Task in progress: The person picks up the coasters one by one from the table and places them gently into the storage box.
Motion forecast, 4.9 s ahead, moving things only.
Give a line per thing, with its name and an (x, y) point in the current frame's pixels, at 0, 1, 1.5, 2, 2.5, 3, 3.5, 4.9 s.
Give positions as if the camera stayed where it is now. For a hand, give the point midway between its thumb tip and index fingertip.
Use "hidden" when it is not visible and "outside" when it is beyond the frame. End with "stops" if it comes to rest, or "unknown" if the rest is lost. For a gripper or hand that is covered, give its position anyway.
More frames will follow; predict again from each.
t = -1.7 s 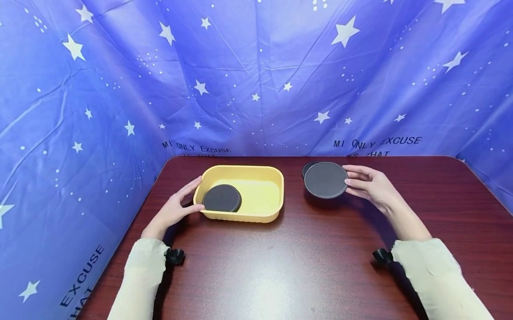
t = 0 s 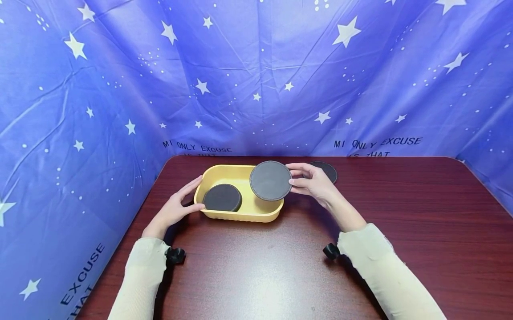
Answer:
round black coaster: (270, 180) (234, 194) (226, 196) (221, 197) stops
right hand: (292, 175) (247, 186) (244, 189) (244, 186) (261, 172) (285, 165) (309, 160) (330, 175)

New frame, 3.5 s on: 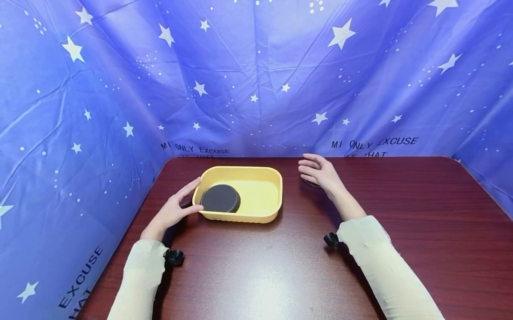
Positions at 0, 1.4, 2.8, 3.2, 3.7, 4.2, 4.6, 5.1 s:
round black coaster: hidden (317, 174) (323, 176) (320, 174) (309, 171) (294, 171) (284, 172) (267, 174)
right hand: (307, 161) (328, 176) (342, 174) (341, 172) (331, 168) (316, 166) (306, 167) (289, 168)

